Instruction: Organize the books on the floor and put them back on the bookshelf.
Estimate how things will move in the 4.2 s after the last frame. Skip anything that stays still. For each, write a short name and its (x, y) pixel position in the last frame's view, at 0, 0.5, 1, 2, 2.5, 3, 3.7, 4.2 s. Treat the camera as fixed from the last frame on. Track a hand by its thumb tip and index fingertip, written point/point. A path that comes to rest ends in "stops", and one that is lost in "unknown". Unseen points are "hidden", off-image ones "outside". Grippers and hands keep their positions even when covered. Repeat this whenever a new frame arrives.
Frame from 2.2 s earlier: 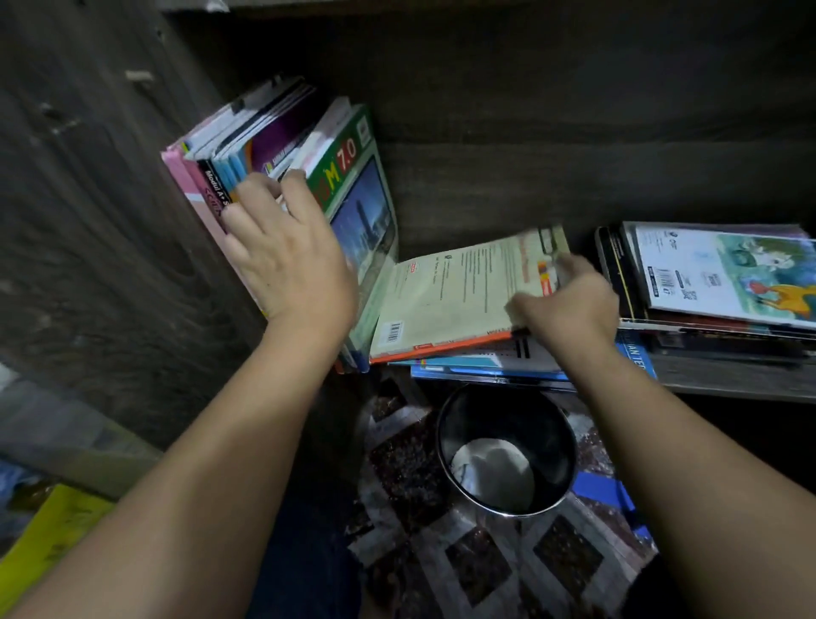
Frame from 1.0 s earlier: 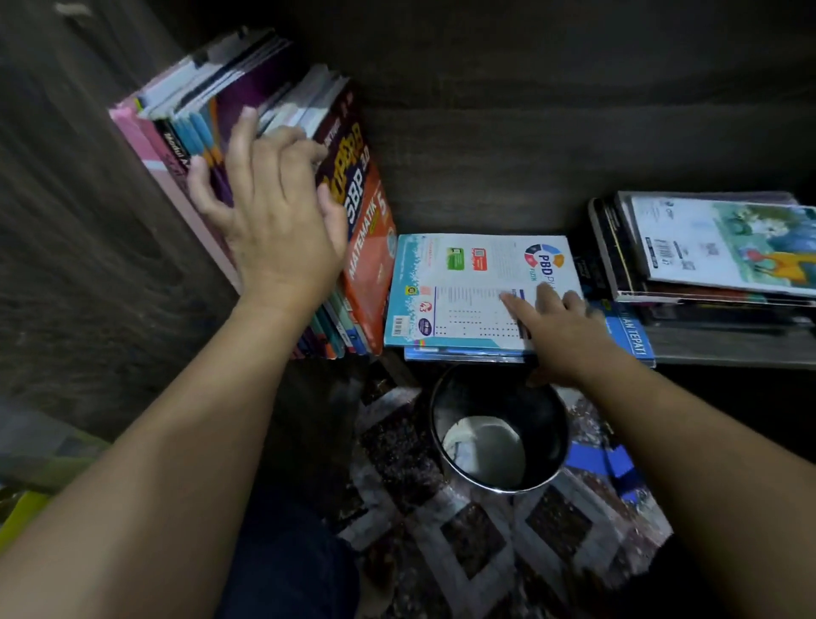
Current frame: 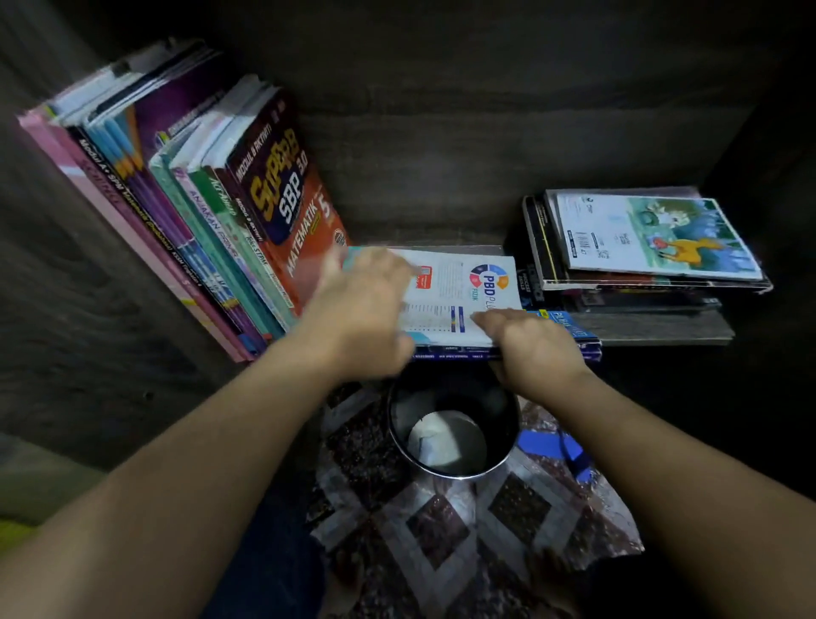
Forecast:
white and turquoise PBD workbook: (436, 296) (397, 305) (417, 240) (329, 223) hidden hidden hidden hidden
purple Pengajian Am and Science book pair: (472, 350) (465, 348) (557, 290) (402, 196) (261, 202) (229, 177) (261, 188) (194, 101)
left hand: (411, 325)/(417, 258) (450, 341)/(444, 307) (414, 316)/(405, 267) (379, 259)/(355, 242) (287, 220)/(189, 128) (265, 196)/(203, 115) (258, 139)/(233, 111) (325, 233)/(255, 75)
right hand: (492, 354)/(474, 313) (494, 344)/(487, 299) (505, 304)/(547, 194) (403, 234)/(432, 212) (319, 293)/(326, 261) (304, 361)/(339, 268) (354, 358)/(342, 286) (335, 339)/(319, 285)

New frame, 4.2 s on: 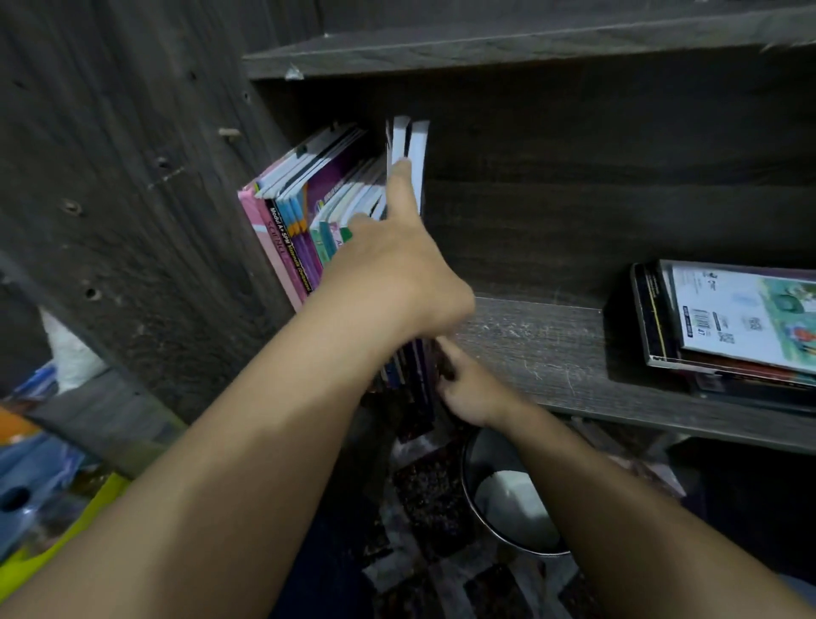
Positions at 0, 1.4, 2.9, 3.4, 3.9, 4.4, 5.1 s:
maroon and orange Matematik workbook: hidden hidden (461, 324) (411, 302) (402, 301) stops
white and turquoise PBD workbook: hidden (412, 323) (477, 326) (442, 259) (423, 266) (426, 343) (426, 343)
purple Pengajian Am and Science book pair: (411, 230) (271, 446) (351, 278) (354, 282) (343, 263) (333, 270) (337, 202)
pink and white Anjakan workbook: (333, 230) hidden hidden (381, 311) stops
mint green workbook with picture cover: (320, 243) hidden (427, 312) (370, 314) (354, 322) stops
left hand: (445, 296)/(408, 166) (256, 305)/(301, 210) (340, 181)/(366, 102) (339, 209)/(324, 158) (340, 281)/(322, 163) (317, 320)/(255, 206) (324, 231)/(318, 176)
right hand: (426, 383)/(418, 330) (332, 271)/(275, 181) (427, 275)/(451, 240) (380, 353)/(431, 246) (397, 328)/(420, 246) (399, 328)/(416, 235) (381, 275)/(354, 206)

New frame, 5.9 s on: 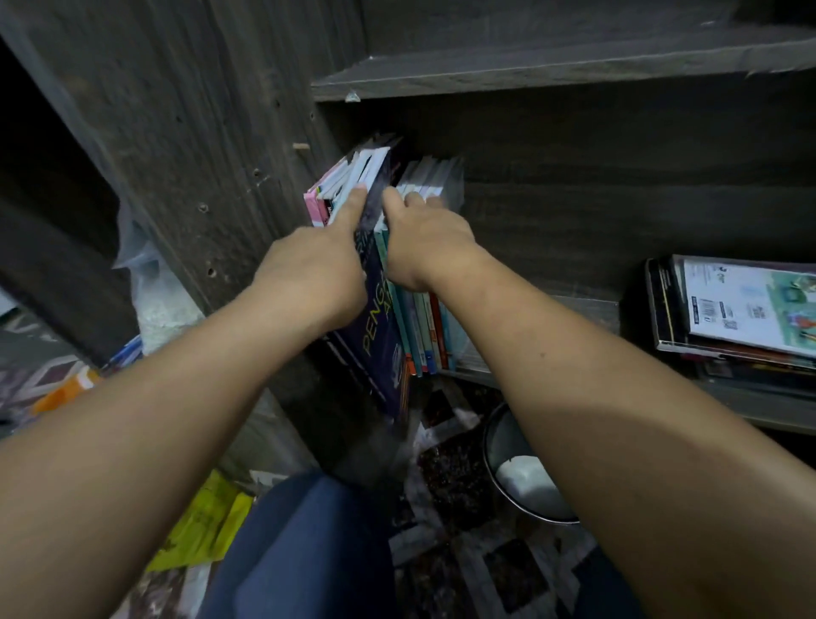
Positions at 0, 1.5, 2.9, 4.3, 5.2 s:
maroon and orange Matematik workbook: (439, 325) hidden (448, 283) (435, 283) (435, 283)
white and turquoise PBD workbook: (459, 325) (459, 325) (465, 266) (454, 264) (453, 254)
purple Pengajian Am and Science book pair: (370, 313) (309, 425) (384, 290) (371, 238) (362, 245)
pink and white Anjakan workbook: (418, 329) hidden (422, 297) (411, 278) (411, 278)
mint green workbook with picture cover: (402, 325) hidden (413, 300) (398, 288) (398, 288)
pair of green workbooks: (427, 329) hidden (434, 293) (423, 285) (423, 285)
left hand: (360, 275)/(358, 175) (309, 313)/(329, 243) (375, 217)/(363, 175) (365, 256)/(343, 184) (384, 337)/(367, 295)
right hand: (392, 259)/(386, 205) (352, 226)/(370, 200) (427, 299)/(474, 218) (410, 357)/(458, 275) (418, 337)/(458, 251)

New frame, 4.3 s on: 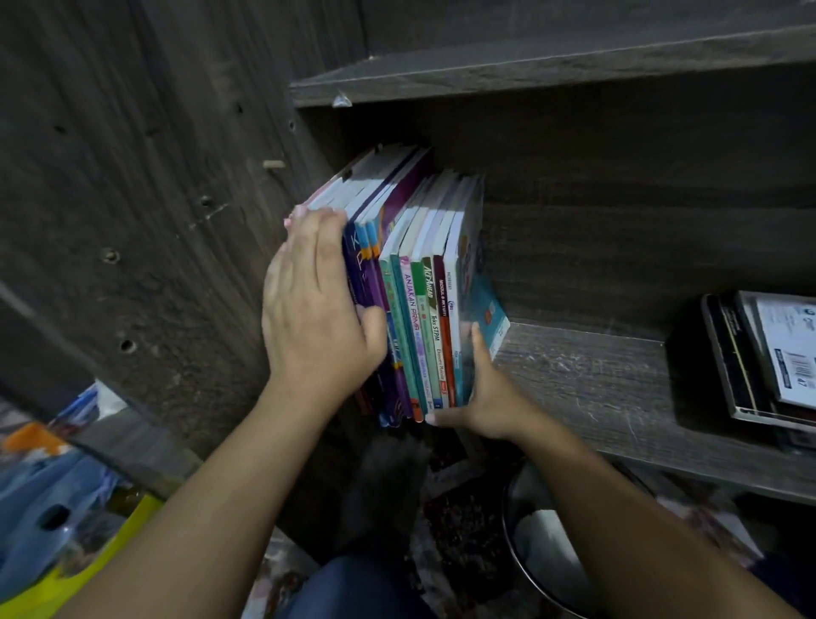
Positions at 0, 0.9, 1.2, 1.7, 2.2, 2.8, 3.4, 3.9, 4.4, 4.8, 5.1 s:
maroon and orange Matematik workbook: (446, 325) (446, 325) (446, 325) (446, 325) (446, 325) (446, 325) (446, 325) (446, 325) (446, 325) (486, 350) (517, 348)
white and turquoise PBD workbook: (469, 300) (468, 289) (469, 293) (470, 297) (466, 292) (468, 292) (471, 277) (480, 295) (446, 352) (419, 398) (399, 433)
purple Pengajian Am and Science book pair: (361, 287) (352, 288) (353, 284) (365, 205) stops
pink and white Anjakan workbook: (418, 329) (418, 329) (418, 329) (418, 329) (418, 329) (418, 329) (418, 329) (418, 329) (418, 329) (459, 339) (483, 338)
pair of green workbooks: (432, 329) (432, 329) (432, 329) (432, 329) (432, 329) (432, 329) (432, 329) (432, 329) (432, 329) (474, 354) (507, 356)
left hand: (358, 301)/(329, 211) (384, 394)/(363, 341) (409, 391)/(368, 319) (360, 292)/(332, 205) (457, 285)/(340, 202) (451, 261)/(396, 187) (485, 299)/(445, 245) (476, 384)/(447, 286) unknown
right hand: (415, 420)/(473, 312) (425, 391)/(475, 287) (444, 407)/(477, 286) (443, 409)/(469, 311) (466, 289)/(475, 289) (484, 253)/(483, 230) (483, 262)/(467, 212) (480, 240)/(482, 182) (443, 270)/(405, 243) (452, 285)/(455, 243) (449, 282)/(434, 228)

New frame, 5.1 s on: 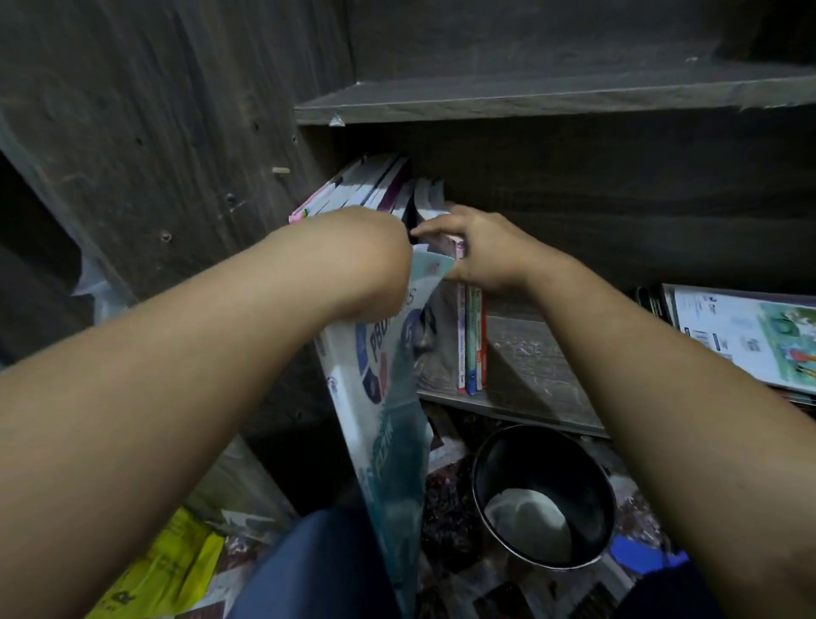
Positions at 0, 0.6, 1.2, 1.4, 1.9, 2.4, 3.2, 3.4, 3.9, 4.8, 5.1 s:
maroon and orange Matematik workbook: (482, 329) (496, 320) (442, 291) (435, 292) (435, 292) (435, 292) (435, 292) (435, 292) (435, 292) (456, 326) (449, 303)
white and turquoise PBD workbook: (383, 396) (410, 307) (398, 316) (398, 316) (398, 316) (398, 316) (398, 316) (398, 316) (398, 316) (434, 319) (415, 306)
pink and white Anjakan workbook: (453, 319) (459, 294) (412, 315) (412, 315) (412, 315) (403, 302) (382, 414) (358, 444) (349, 446) (406, 333) (401, 331)
pair of green workbooks: (472, 332) (489, 313) (428, 309) (418, 317) (418, 317) (418, 317) (418, 317) (418, 317) (418, 317) (448, 326) (430, 324)
left hand: (377, 284)/(390, 249) (397, 232)/(394, 214) (394, 307)/(382, 217) (366, 320)/(333, 200) (374, 307)/(346, 203) (393, 307)/(395, 248) (369, 334)/(395, 242) (345, 357)/(390, 266) (336, 361)/(377, 274) (394, 266)/(398, 215) (407, 327)/(383, 248)
right hand: (424, 271)/(412, 227) (463, 289)/(492, 195) (405, 390)/(449, 282) (394, 362)/(452, 277) (406, 379)/(443, 279) (434, 301)/(421, 216) (407, 285)/(408, 212) (397, 286)/(395, 230) (400, 281)/(391, 230) (429, 295)/(438, 220) (444, 337)/(449, 244)

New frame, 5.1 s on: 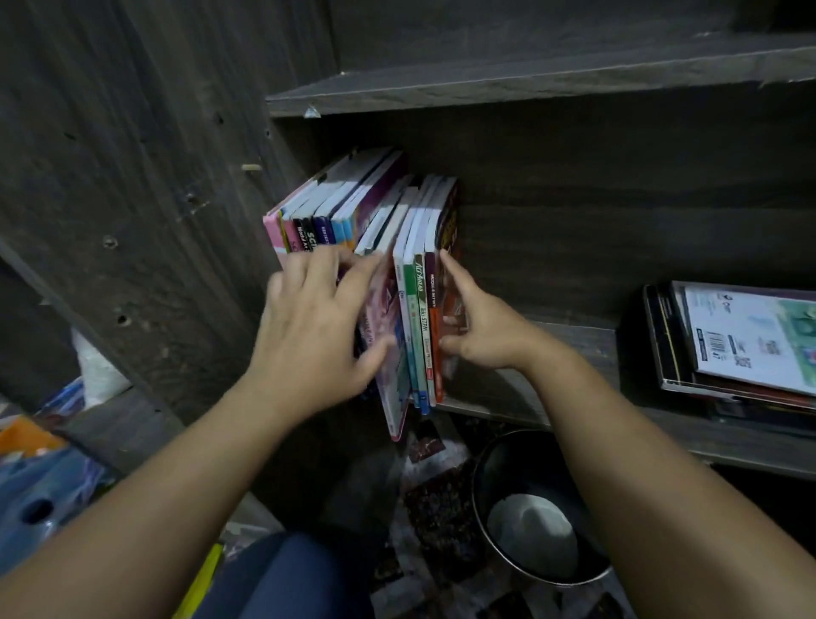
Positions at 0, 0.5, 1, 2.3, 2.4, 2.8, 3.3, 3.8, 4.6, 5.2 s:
maroon and orange Matematik workbook: (441, 306) (434, 293) (434, 293) (490, 350) (497, 351) (439, 302) (437, 292) (437, 292) (437, 292) hidden
pink and white Anjakan workbook: (386, 338) (382, 319) (382, 319) (382, 319) (382, 319) (382, 319) (382, 319) (382, 319) hidden hidden
mint green workbook with picture cover: (358, 317) (358, 317) (364, 266) (402, 407) (408, 350) (407, 360) (397, 321) (397, 321) hidden hidden
pair of green workbooks: (420, 329) (408, 325) (408, 325) (469, 296) (474, 297) (422, 331) (409, 319) (409, 319) hidden hidden
left hand: (392, 334)/(365, 249) (378, 346)/(344, 240) (366, 289)/(347, 291) (370, 304)/(399, 252) (366, 275)/(386, 211) (424, 330)/(382, 248) (393, 342)/(372, 214) (356, 316)/(319, 222) (648, 433)/(645, 397) outside
right hand: (436, 343)/(440, 243) (437, 339)/(430, 257) (421, 327)/(428, 255) (475, 287)/(509, 200) (484, 284)/(524, 200) (436, 370)/(443, 267) (387, 404)/(444, 287) (439, 378)/(446, 285) (734, 459)/(715, 411) outside

